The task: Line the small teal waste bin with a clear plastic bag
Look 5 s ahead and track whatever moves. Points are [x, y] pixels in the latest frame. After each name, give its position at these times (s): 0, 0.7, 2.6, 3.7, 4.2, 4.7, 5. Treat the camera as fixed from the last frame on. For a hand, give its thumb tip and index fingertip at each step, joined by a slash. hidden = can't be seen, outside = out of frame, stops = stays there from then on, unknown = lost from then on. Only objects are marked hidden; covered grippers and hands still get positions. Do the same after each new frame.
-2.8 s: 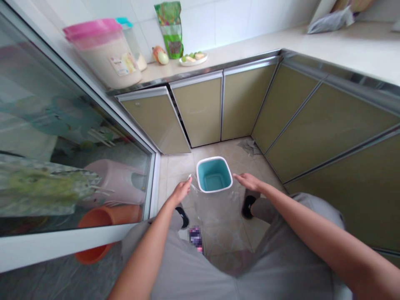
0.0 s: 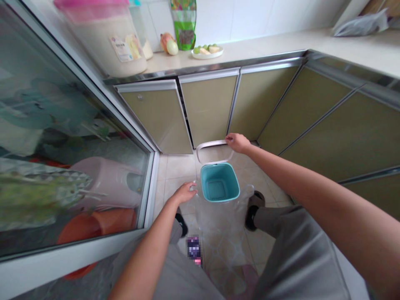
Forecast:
clear plastic bag: [224, 223] [224, 223] [242, 286] [262, 213] [236, 177] [226, 177] [225, 190]
left hand: [196, 191]/[197, 185] [196, 188]/[196, 185] outside [160, 136]/[156, 114] [184, 158]/[173, 136] [194, 179]/[187, 160] [193, 182]/[189, 166]
right hand: [227, 141]/[225, 141] [238, 143]/[238, 142] [289, 280]/[281, 269] [293, 149]/[290, 100] [271, 162]/[277, 127] [261, 182]/[258, 158] [263, 185]/[262, 187]

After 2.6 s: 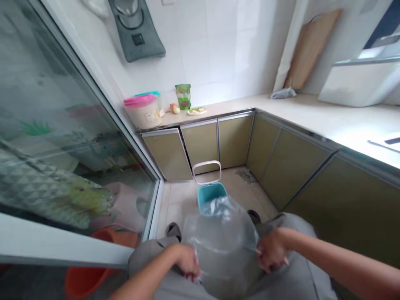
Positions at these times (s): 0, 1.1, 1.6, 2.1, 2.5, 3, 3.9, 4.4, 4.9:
clear plastic bag: [220, 240] [209, 170] [210, 169] [210, 175] [212, 185] [206, 186] [210, 182] [212, 189] [213, 185]
left hand: [210, 255]/[203, 258] [173, 149]/[171, 141] [184, 163]/[178, 153] [190, 177]/[186, 168] [190, 179]/[188, 172] [192, 184]/[192, 176] [200, 174]/[198, 172] [199, 179]/[198, 180] [199, 176]/[200, 174]
right hand: [237, 218]/[238, 219] [231, 151]/[229, 131] [233, 163]/[233, 144] [235, 179]/[233, 165] [237, 181]/[237, 183] [226, 173]/[227, 171] unknown

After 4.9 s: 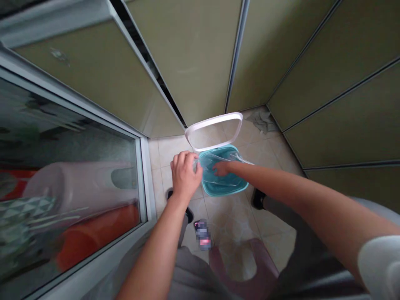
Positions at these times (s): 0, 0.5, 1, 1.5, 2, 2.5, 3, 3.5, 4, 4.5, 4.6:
clear plastic bag: [221, 170] [224, 177] [223, 177] [224, 178] [223, 177] [223, 176] [224, 179] [223, 177] [222, 171] stops
left hand: [198, 165]/[199, 159] [205, 188]/[209, 184] [203, 190]/[205, 190] [199, 192]/[203, 193] [200, 199]/[203, 201] [202, 196]/[204, 193] [199, 182]/[194, 177] [195, 174]/[196, 174] [194, 161]/[196, 163] [197, 156]/[198, 157] [198, 157]/[198, 158]

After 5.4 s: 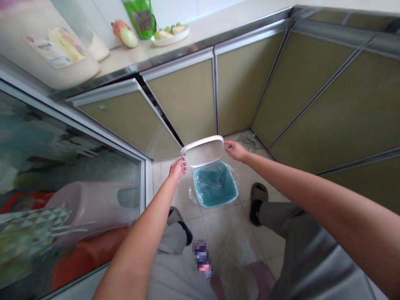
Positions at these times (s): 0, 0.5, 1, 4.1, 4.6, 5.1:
white hinged bin rim: [202, 152] [215, 180] stops
left hand: [184, 158]/[186, 159] [196, 187]/[195, 182] [199, 203]/[198, 188] stops
right hand: [226, 149]/[222, 144] [235, 174]/[231, 173] [237, 184]/[232, 183] [217, 190]/[218, 188] unknown

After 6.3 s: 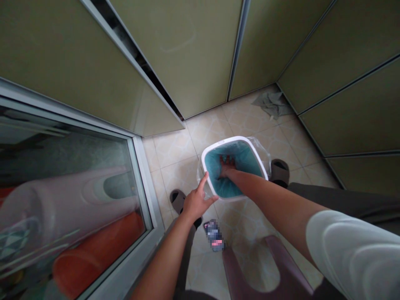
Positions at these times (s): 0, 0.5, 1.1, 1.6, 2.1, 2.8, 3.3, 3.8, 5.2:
clear plastic bag: hidden hidden [236, 178] [236, 178] [236, 178] [236, 178] [236, 178] [236, 178] [233, 162]
white hinged bin rim: [234, 168] [234, 168] [234, 168] [234, 168] [234, 168] [234, 168] [234, 168] [235, 173] [220, 130]
left hand: [217, 196]/[204, 174] [217, 198]/[204, 174] [217, 198]/[210, 178] [228, 239]/[205, 198] unknown

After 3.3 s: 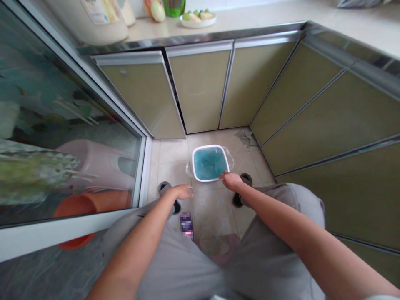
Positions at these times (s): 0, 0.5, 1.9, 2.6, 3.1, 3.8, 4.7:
clear plastic bag: [210, 164] [210, 164] [211, 156] [211, 156] [212, 158] [216, 164] [241, 229]
white hinged bin rim: [210, 163] [210, 163] [205, 133] stops
left hand: [192, 196]/[192, 188] [195, 200]/[196, 183] [196, 192]/[197, 184] [190, 163]/[191, 168] unknown
right hand: [224, 180]/[221, 179] [223, 177]/[221, 178] [217, 119]/[221, 122] [235, 127]/[237, 129] [233, 126]/[230, 135] [250, 151]/[248, 143] [307, 250]/[296, 251]

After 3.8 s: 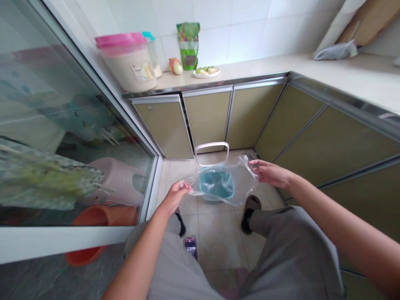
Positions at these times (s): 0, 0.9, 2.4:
clear plastic bag: [222, 182] [245, 244] [216, 226]
left hand: [191, 191]/[187, 190] [167, 225]/[178, 219] [194, 194]/[194, 194]
right hand: [252, 171]/[250, 164] [309, 269]/[300, 273] [247, 200]/[242, 195]

